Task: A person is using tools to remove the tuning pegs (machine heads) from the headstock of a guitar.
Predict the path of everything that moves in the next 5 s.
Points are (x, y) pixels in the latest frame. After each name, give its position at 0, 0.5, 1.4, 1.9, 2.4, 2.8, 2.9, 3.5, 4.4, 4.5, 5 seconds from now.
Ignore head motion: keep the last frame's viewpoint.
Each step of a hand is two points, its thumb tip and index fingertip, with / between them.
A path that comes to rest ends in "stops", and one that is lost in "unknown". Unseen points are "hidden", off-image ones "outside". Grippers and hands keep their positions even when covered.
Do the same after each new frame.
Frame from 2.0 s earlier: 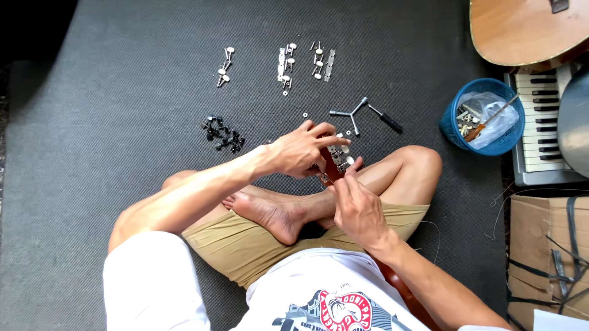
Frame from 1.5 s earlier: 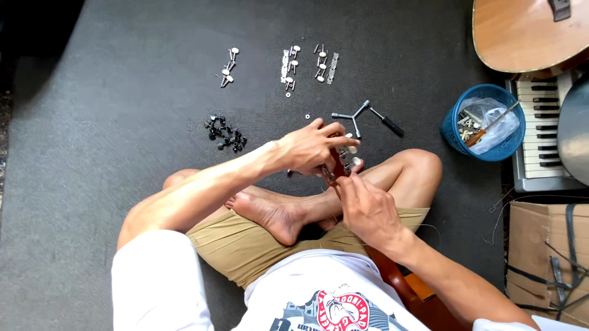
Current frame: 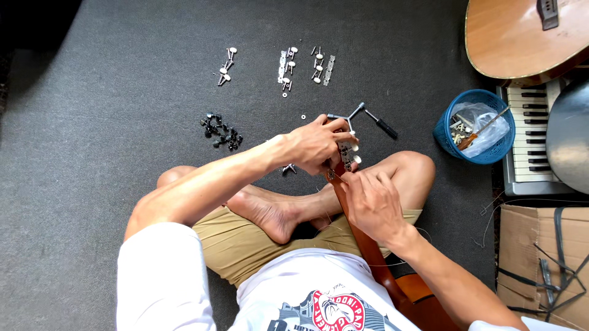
right hand: (339, 183)/(342, 178) (337, 190)/(341, 176) (343, 186)/(345, 168) (347, 188)/(342, 171) (347, 186)/(343, 168) (347, 189)/(345, 166) (350, 186)/(349, 166) (352, 187)/(349, 166) (357, 185)/(356, 167) (352, 189)/(348, 167) (351, 187)/(347, 174)

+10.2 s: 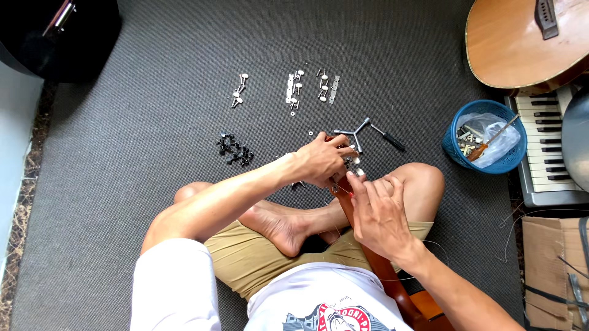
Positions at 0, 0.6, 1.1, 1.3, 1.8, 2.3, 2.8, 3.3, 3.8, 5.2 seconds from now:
reddish-brown acoustic guitar: (380, 262) (380, 263) (379, 263) (379, 264) (380, 263) (379, 263) (377, 256) (366, 235) (366, 235) (382, 274)
small red-handled screwdriver: (351, 195) (351, 195) (351, 194) (351, 194) (351, 192) (350, 193) (419, 168) (426, 154) (420, 146) (360, 199)
left hand: (331, 181)/(333, 179) (331, 181)/(333, 179) (331, 181)/(332, 179) (331, 182)/(332, 180) (331, 182)/(333, 179) (333, 180)/(335, 176) (335, 184)/(335, 179) (315, 134)/(313, 134) (233, 85)/(235, 88) (336, 190)/(331, 178)
right hand: (355, 198)/(349, 173) (353, 200)/(350, 167) (353, 197)/(348, 168) (356, 194)/(351, 168) (350, 195)/(353, 166) (353, 198)/(343, 173) (432, 170)/(433, 151) (429, 161)/(429, 153) (422, 154)/(424, 145) (361, 202)/(356, 199)

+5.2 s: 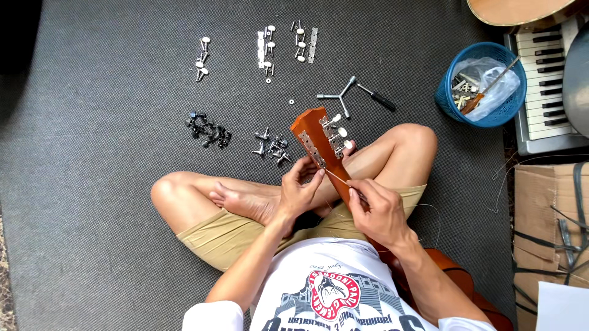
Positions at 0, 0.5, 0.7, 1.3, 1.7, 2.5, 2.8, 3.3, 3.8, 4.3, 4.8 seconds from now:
small red-handled screwdriver: (350, 186) (348, 187) (337, 180) (332, 181) (334, 177) (328, 179) (333, 186) (344, 188) (341, 188) (340, 189) (336, 183)
left hand: (324, 172)/(318, 158) (324, 171)/(318, 158) (323, 171)/(318, 158) (323, 173)/(320, 158) (324, 172)/(321, 157) (319, 174)/(314, 160) (311, 180)/(318, 169) (322, 175)/(332, 167) (326, 176)/(328, 172) (328, 175)/(332, 172) (324, 174)/(318, 142)
right hand: (351, 190)/(346, 187) (349, 189)/(343, 185) (342, 192)/(337, 185) (337, 189)/(337, 187) (337, 182)/(331, 179) (337, 199)/(335, 184) (334, 193)/(331, 190) (347, 191)/(347, 184) (344, 190)/(341, 184) (343, 192)/(338, 184) (339, 192)/(333, 180)

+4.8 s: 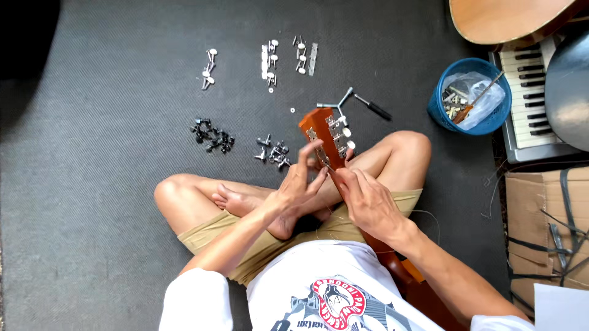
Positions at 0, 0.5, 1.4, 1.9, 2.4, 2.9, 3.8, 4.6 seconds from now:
reddish-brown acoustic guitar: (375, 243) (376, 244) (373, 244) (368, 237) (363, 236) (360, 238) (364, 241) (379, 251)
left hand: (325, 170)/(321, 139) (326, 170)/(322, 162) (326, 170)/(322, 163) (326, 169)/(325, 165) (324, 171)/(324, 167) (323, 171)/(325, 168) (322, 171)/(325, 169) (328, 167)/(331, 166)
right hand: (341, 184)/(335, 173) (339, 188)/(335, 178) (345, 194)/(338, 189) (344, 176)/(339, 170) (344, 179)/(340, 171) (342, 182)/(332, 170) (340, 193)/(330, 171) (345, 187)/(350, 186)

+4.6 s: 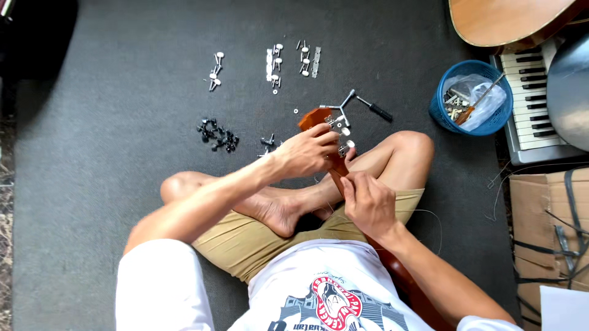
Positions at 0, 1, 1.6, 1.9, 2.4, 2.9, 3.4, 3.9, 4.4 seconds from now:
right hand: (343, 180)/(348, 180) (344, 186)/(347, 173) (349, 188)/(350, 169) (353, 182)/(352, 165) (352, 181)/(354, 160) (351, 185)/(353, 161) (349, 185)/(349, 159) (353, 185)/(349, 164) (355, 184)/(349, 163)

